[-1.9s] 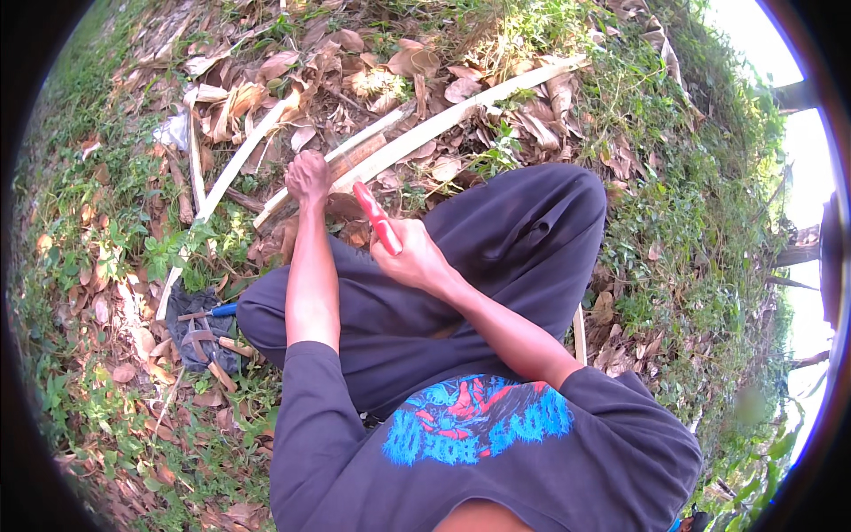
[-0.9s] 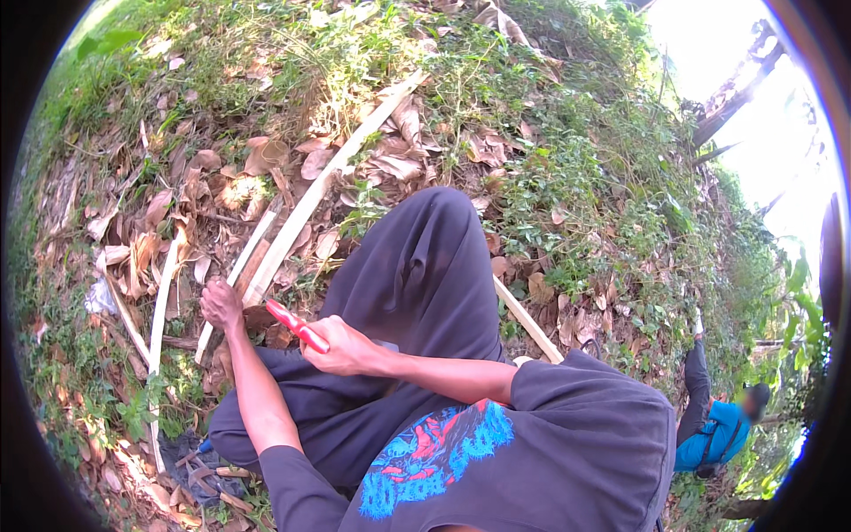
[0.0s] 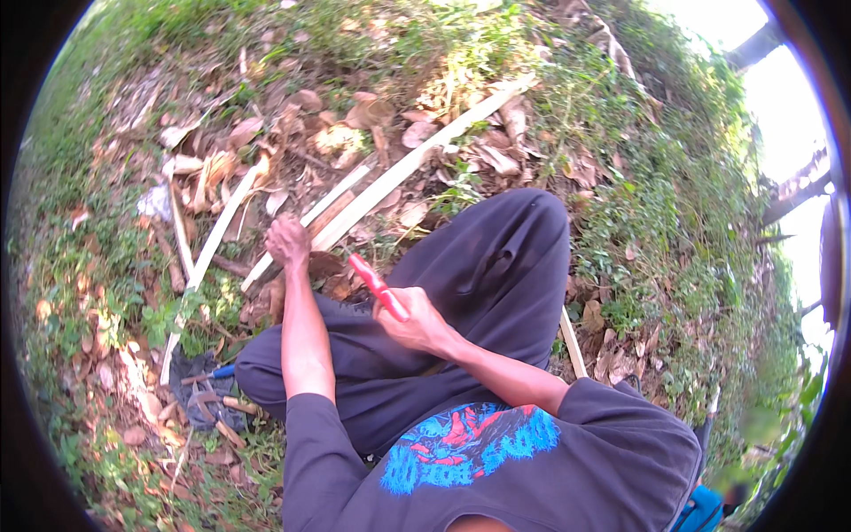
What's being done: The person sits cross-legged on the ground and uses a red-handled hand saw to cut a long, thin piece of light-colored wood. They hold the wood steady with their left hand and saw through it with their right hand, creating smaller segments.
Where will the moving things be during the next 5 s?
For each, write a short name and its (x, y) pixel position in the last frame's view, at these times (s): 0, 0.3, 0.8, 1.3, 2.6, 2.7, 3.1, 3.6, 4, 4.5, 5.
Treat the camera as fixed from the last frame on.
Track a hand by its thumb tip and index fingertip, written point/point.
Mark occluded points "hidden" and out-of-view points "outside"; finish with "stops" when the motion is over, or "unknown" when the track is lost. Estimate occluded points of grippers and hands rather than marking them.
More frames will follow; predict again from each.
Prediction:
red-handled hand saw: (366, 274) (353, 261) (354, 242) (372, 256) (363, 267) (353, 250) (359, 264) (350, 255) (360, 264) (362, 251) (355, 241)
right hand: (381, 309)/(390, 314) (370, 295)/(377, 299) (371, 275)/(374, 282) (401, 301)/(394, 308) (379, 305)/(386, 310) (371, 281)/(377, 288) (373, 299)/(380, 302) (364, 287)/(373, 290) (376, 296)/(379, 300) (386, 289)/(384, 296) (382, 270)/(378, 280)

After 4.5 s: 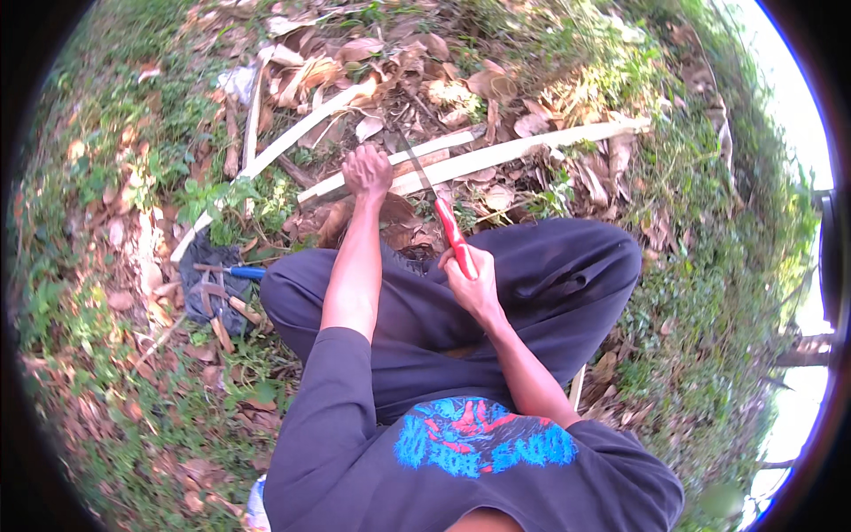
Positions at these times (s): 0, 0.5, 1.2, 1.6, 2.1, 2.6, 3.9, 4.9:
left hand: (379, 152)/(373, 153) (390, 150)/(383, 153) (388, 150)/(380, 155) (386, 149)/(380, 154) (390, 148)/(382, 153) (390, 148)/(383, 154) (405, 164)/(393, 148) (401, 175)/(396, 165)
right hand: (451, 260)/(445, 265) (456, 240)/(448, 248) (452, 275)/(445, 283) (443, 250)/(438, 255) (453, 264)/(445, 271) (454, 278)/(446, 284) (463, 263)/(454, 263) (452, 282)/(442, 283)

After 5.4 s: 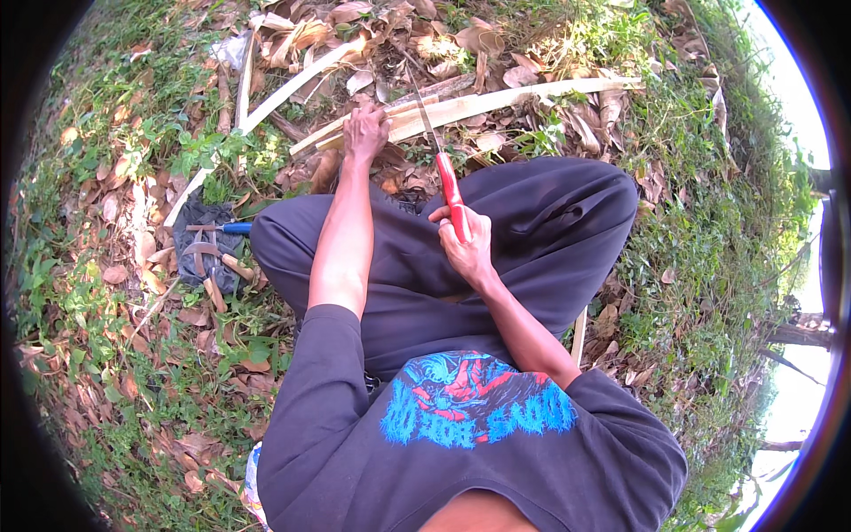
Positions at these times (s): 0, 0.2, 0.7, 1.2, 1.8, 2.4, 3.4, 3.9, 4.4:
red-handled hand saw: (443, 162) (450, 160) (437, 169) (449, 163) (477, 158) (463, 163) (445, 154) (446, 163) (471, 161)
short pale wood strip: (367, 121) (378, 117) (378, 122) (373, 121) (391, 114) (375, 118) stops
left hand: (389, 121)/(383, 119) (383, 120)/(380, 115) (393, 131)/(385, 114) (373, 132)/(361, 118) (374, 131)/(371, 115) (377, 127)/(377, 110) (385, 124)/(382, 112) (385, 126)/(381, 111) (380, 118)/(385, 107)
right hand: (444, 223)/(435, 220) (450, 221)/(440, 218) (439, 226)/(433, 224) (451, 217)/(442, 216) (467, 216)/(459, 213) (461, 219)/(451, 216) (455, 205)/(446, 207) (454, 214)/(447, 216) (473, 219)/(462, 218)

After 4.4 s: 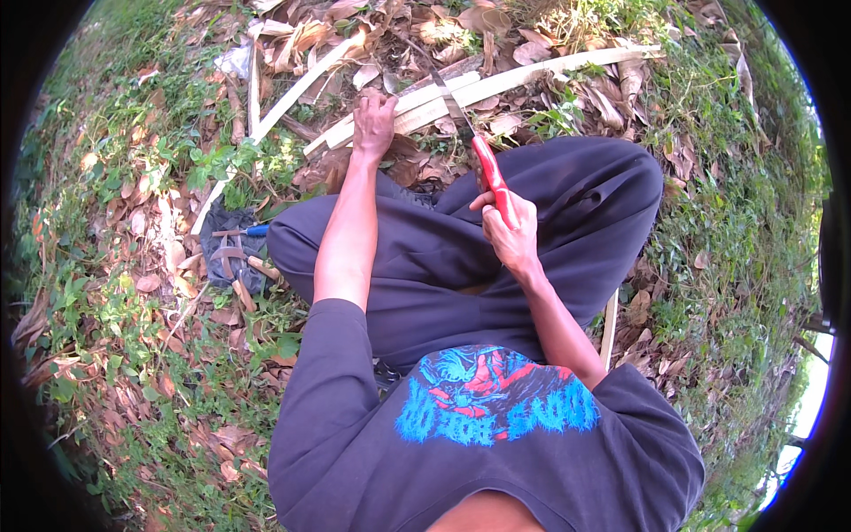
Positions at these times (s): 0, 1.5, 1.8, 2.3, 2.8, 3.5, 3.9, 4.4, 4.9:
red-handled hand saw: (480, 148) (453, 153) (465, 149) (472, 152) (482, 148) (477, 156) (479, 157) (488, 159) (505, 148)
short pale wood strip: (391, 108) (394, 112) (392, 99) (389, 104) (397, 82) (399, 97) (399, 94) (366, 65) (338, 89)
brown bark-covered wood piece: (415, 88) (415, 88) (415, 88) (415, 88) (405, 89) (419, 106) (418, 107) (381, 69) (359, 78)
left hand: (391, 110)/(395, 98) (408, 121)/(407, 107) (396, 105)/(399, 92) (394, 115)/(388, 98) (398, 104)/(388, 83) (405, 116)/(395, 91) (402, 123)/(388, 97) (368, 98)/(345, 81) (411, 125)/(405, 110)
right hand: (487, 208)/(475, 208) (463, 210)/(454, 210) (474, 209)/(463, 209) (477, 213)/(466, 213) (490, 223)/(474, 220) (487, 223)/(473, 221) (486, 225)/(471, 222) (500, 235)/(484, 232) (511, 228)/(495, 223)

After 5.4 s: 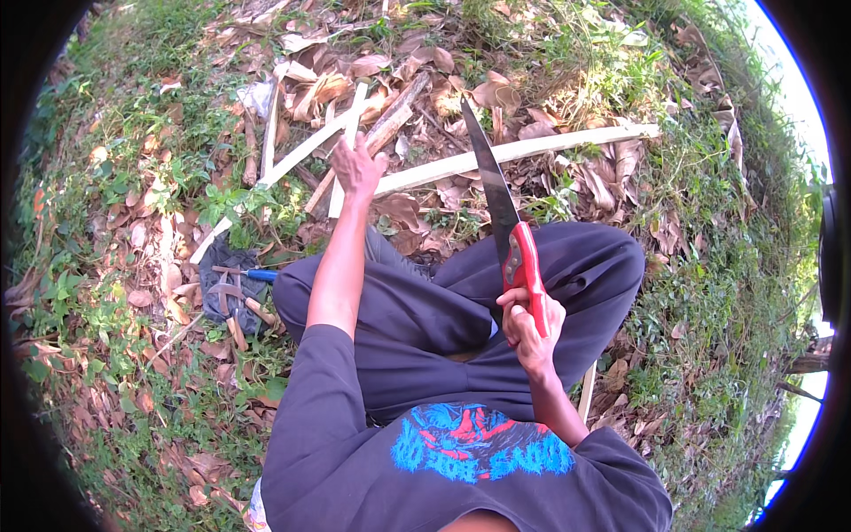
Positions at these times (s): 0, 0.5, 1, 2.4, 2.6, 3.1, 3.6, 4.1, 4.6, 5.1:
red-handled hand saw: (513, 230) (532, 228) (529, 240) (447, 226) (438, 216) (432, 217) (432, 216) (440, 219) (438, 215) (453, 212)
short pale wood strip: (347, 146) (368, 126) (403, 160) (401, 165) (402, 167) (401, 167) (400, 166) (400, 167) stops
brown bark-covered wood piece: (374, 138) (390, 133) (428, 169) (420, 185) stops
left hand: (382, 162)/(360, 142) (370, 163)/(352, 138) (393, 182)/(388, 157) (396, 171)/(394, 157) (400, 168)/(397, 158) (402, 165)/(400, 159) (401, 163)/(399, 157) (401, 165)/(400, 158) (404, 168)/(401, 159) (405, 172)/(402, 162)
right hand: (515, 306)/(500, 300) (532, 309)/(517, 299) (530, 316)/(514, 309) (453, 288)/(442, 286) (441, 270)/(431, 269) (438, 271)/(428, 272) (438, 266)/(428, 269) (454, 264)/(441, 267) (453, 258)/(439, 262) (475, 250)/(461, 253)

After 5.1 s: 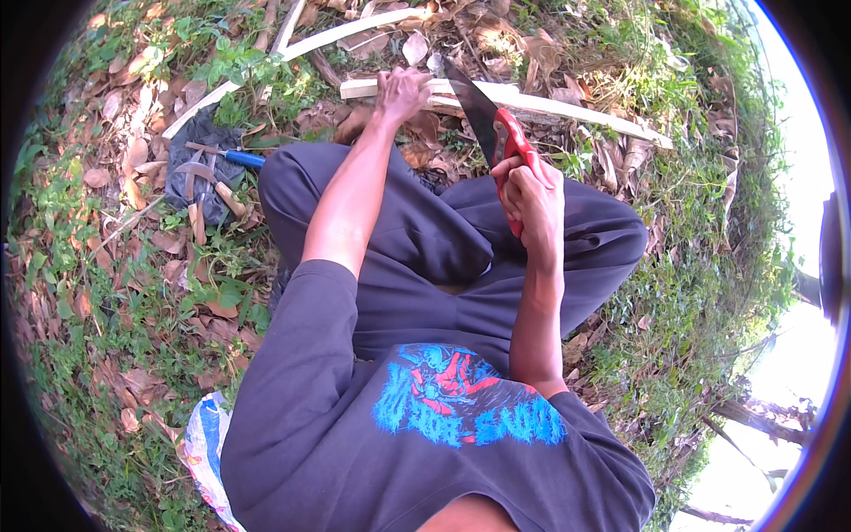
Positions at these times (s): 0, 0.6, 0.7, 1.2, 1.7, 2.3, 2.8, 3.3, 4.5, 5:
red-handled hand saw: (501, 129) (499, 128) (493, 129) (490, 129) (486, 142) (489, 122) (483, 125) (480, 141) stops
right hand: (513, 173)/(497, 172) (505, 172)/(490, 169) (504, 176)/(488, 174) (497, 175)/(481, 176) (488, 191)/(472, 193) (485, 165)/(471, 168) (474, 170)/(465, 177) (466, 186)/(467, 201) (461, 197)/(452, 197) (464, 189)/(462, 199)

